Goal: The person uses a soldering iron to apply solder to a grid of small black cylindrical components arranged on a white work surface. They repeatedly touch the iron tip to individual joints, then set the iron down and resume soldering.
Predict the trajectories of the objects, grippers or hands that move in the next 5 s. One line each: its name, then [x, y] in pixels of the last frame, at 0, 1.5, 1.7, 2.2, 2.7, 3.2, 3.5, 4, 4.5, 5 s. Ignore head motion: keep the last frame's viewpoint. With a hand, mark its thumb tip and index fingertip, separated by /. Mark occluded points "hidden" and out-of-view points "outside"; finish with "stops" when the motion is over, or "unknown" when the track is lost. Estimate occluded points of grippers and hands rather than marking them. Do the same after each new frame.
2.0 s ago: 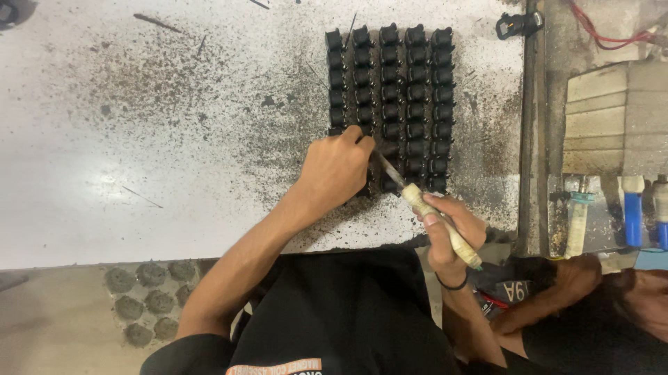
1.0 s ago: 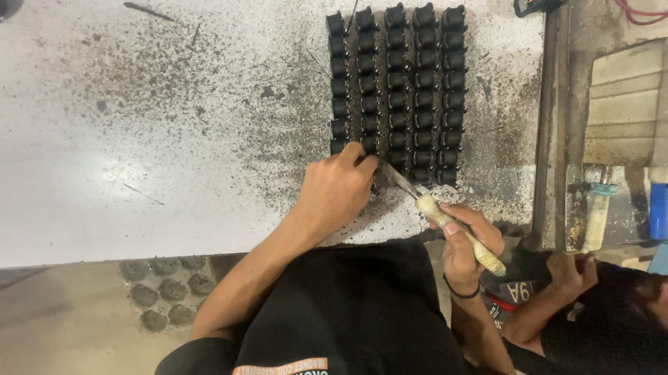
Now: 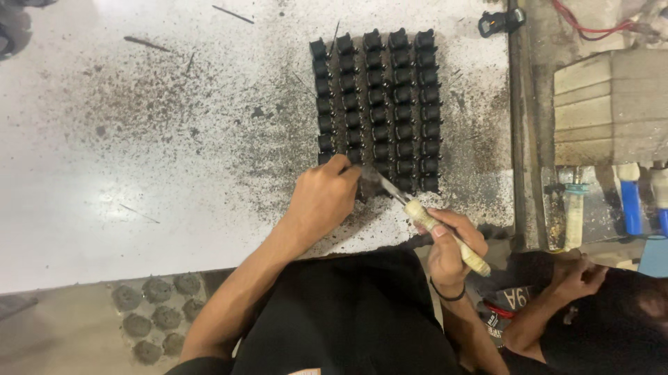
cream-handled soldering iron: [428, 221] [406, 240] [414, 241] [436, 245] [431, 224] [413, 230] [412, 226] [410, 229] [417, 230] [431, 230]
thin solder wire: [361, 170] hidden hidden [345, 185] [339, 180] [353, 182] stops
left hand: [351, 181]/[356, 175] [224, 156]/[225, 145] [253, 169]/[255, 159] [333, 193]/[339, 187] [326, 188]/[332, 180] [340, 192]/[347, 182] [346, 189]/[350, 184] stops
right hand: [438, 231]/[431, 213] [413, 249]/[410, 233] [420, 250]/[419, 232] [456, 256]/[445, 237] [445, 239]/[441, 220] [419, 237]/[413, 221] [423, 231]/[414, 216] [420, 234]/[413, 219] [422, 237]/[417, 222] [447, 236]/[439, 217]

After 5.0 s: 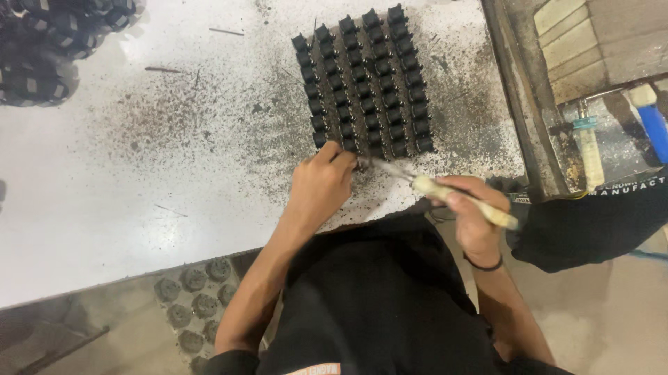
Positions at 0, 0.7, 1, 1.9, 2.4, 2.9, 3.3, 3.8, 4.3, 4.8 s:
cream-handled soldering iron: [438, 192] [439, 198] [443, 194] [439, 191] [440, 191] [436, 194] [447, 189] [489, 200] [453, 191] [453, 190]
thin solder wire: [358, 157] [380, 153] [381, 153] [379, 149] [379, 149] [379, 147] [379, 146] [385, 147] [390, 147] [393, 143]
left hand: [349, 164]/[351, 159] [368, 165]/[374, 155] [371, 162]/[377, 153] [369, 159]/[371, 155] [370, 154]/[372, 154] [371, 155]/[373, 153] [372, 152]/[372, 150] [386, 131]/[399, 120] [378, 154]/[385, 145] [385, 148]/[388, 146]
right hand: [455, 195]/[445, 178] [449, 203]/[441, 185] [456, 199]/[447, 183] [452, 194]/[440, 179] [449, 195]/[441, 179] [448, 195]/[440, 180] [460, 192]/[450, 174] [507, 209]/[495, 189] [459, 197]/[453, 178] [461, 194]/[452, 176]

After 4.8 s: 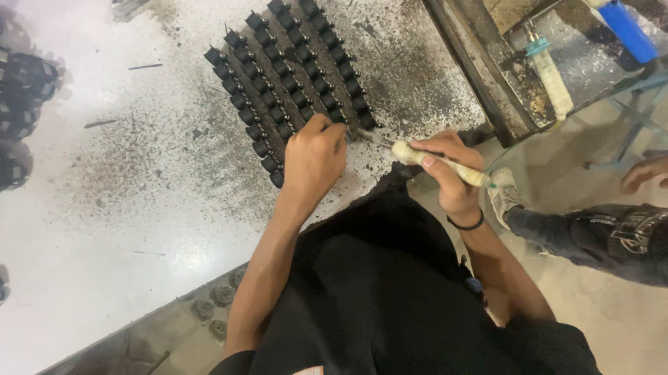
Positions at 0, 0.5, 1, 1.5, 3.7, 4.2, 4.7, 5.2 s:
cream-handled soldering iron: [420, 158] [414, 142] [391, 146] [388, 147] [542, 100] [531, 112] [404, 75] [359, 25]
thin solder wire: [348, 127] [342, 124] [327, 122] [327, 122] hidden hidden hidden hidden
left hand: [341, 134]/[344, 131] [336, 128]/[336, 129] [321, 123]/[324, 115] [324, 121]/[325, 113] unknown
right hand: [429, 160]/[415, 144] [422, 140]/[409, 131] [393, 145]/[384, 133] [388, 147]/[380, 134] [540, 105]/[530, 85] [528, 113]/[520, 94] [403, 76]/[388, 50] [368, 25]/[356, 3]

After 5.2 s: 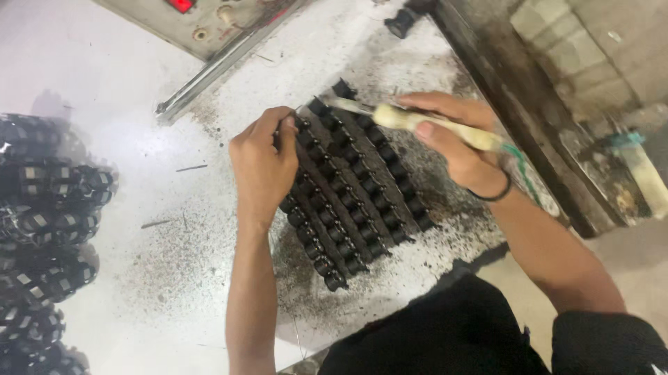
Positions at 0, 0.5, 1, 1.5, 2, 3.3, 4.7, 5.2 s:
cream-handled soldering iron: [409, 122] [410, 126] [398, 124] [395, 120] [398, 121] [365, 117] [403, 136] [404, 136]
thin solder wire: hidden [300, 114] [309, 111] [313, 111] [316, 112] hidden [322, 127] [321, 127]
left hand: [287, 117]/[289, 112] [295, 121]/[296, 115] [305, 123]/[307, 114] [306, 118]/[310, 112] [306, 118]/[310, 117] [236, 134]/[240, 126] [317, 132]/[318, 129] [314, 133]/[317, 129]
right hand: [420, 124]/[404, 98] [420, 127]/[410, 110] [402, 126]/[392, 108] [404, 123]/[391, 106] [403, 121]/[391, 108] [372, 123]/[362, 103] [412, 134]/[398, 121] [413, 136]/[399, 123]

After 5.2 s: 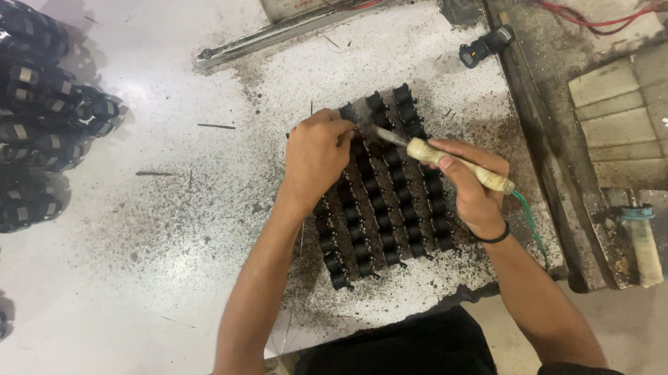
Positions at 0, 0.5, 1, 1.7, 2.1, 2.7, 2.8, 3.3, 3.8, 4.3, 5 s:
cream-handled soldering iron: [435, 157] [435, 157] [441, 172] [448, 171] [453, 170] [482, 170] [462, 189] [456, 189] [464, 188] [455, 195] [455, 197]
thin solder wire: [356, 126] [355, 121] [362, 143] [369, 142] [371, 141] [361, 151] [359, 153] [376, 155] stops
left hand: [348, 130]/[352, 126] [349, 125]/[349, 122] [353, 148]/[358, 142] [359, 148]/[361, 147] [360, 150]/[363, 145] [356, 149]/[353, 145] [355, 161]/[356, 153] [365, 168]/[370, 159] [368, 167]/[370, 165] [365, 165]/[370, 163] [363, 163]/[368, 159]
right hand: [444, 160]/[435, 143] [447, 159]/[438, 142] [451, 175]/[441, 158] [462, 172]/[448, 159] [469, 172]/[459, 159] [490, 178]/[478, 161] [482, 189]/[473, 170] [472, 193]/[460, 175] [484, 187]/[469, 174] [477, 196]/[464, 179] [473, 203]/[461, 181]

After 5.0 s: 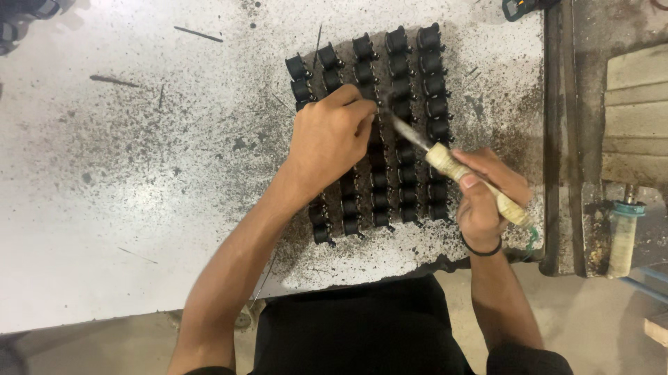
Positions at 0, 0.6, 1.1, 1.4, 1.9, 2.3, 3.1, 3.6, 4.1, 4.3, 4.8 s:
cream-handled soldering iron: [453, 169] [463, 187] [566, 229] [654, 321] [645, 309] [653, 297] [667, 249] stops
blue-handled soldering iron: hidden outside outside outside outside outside [657, 197] [644, 270] [618, 303] [499, 277] [529, 210]
thin solder wire: [378, 107] [368, 112] [362, 111] [384, 189] [414, 254] [414, 250] [410, 247] [414, 251] [429, 262] [473, 274] [448, 232]
left hand: [364, 116]/[369, 112] [359, 118]/[363, 112] [350, 121]/[354, 115] [375, 193]/[380, 192] [405, 254]/[408, 251] [405, 250]/[410, 248] [402, 248]/[406, 245] [404, 252]/[408, 250] [421, 260]/[426, 259] [467, 267]/[474, 264] [433, 230]/[448, 224]
right hand: [471, 178]/[463, 153] [460, 170]/[455, 146] [548, 204]/[546, 175] [626, 287]/[615, 263] [621, 281]/[614, 254] [636, 267]/[619, 248] [627, 192]/[658, 186] [609, 264]/[630, 264] [571, 288]/[595, 286] [463, 277]/[484, 271] [556, 216]/[515, 146]

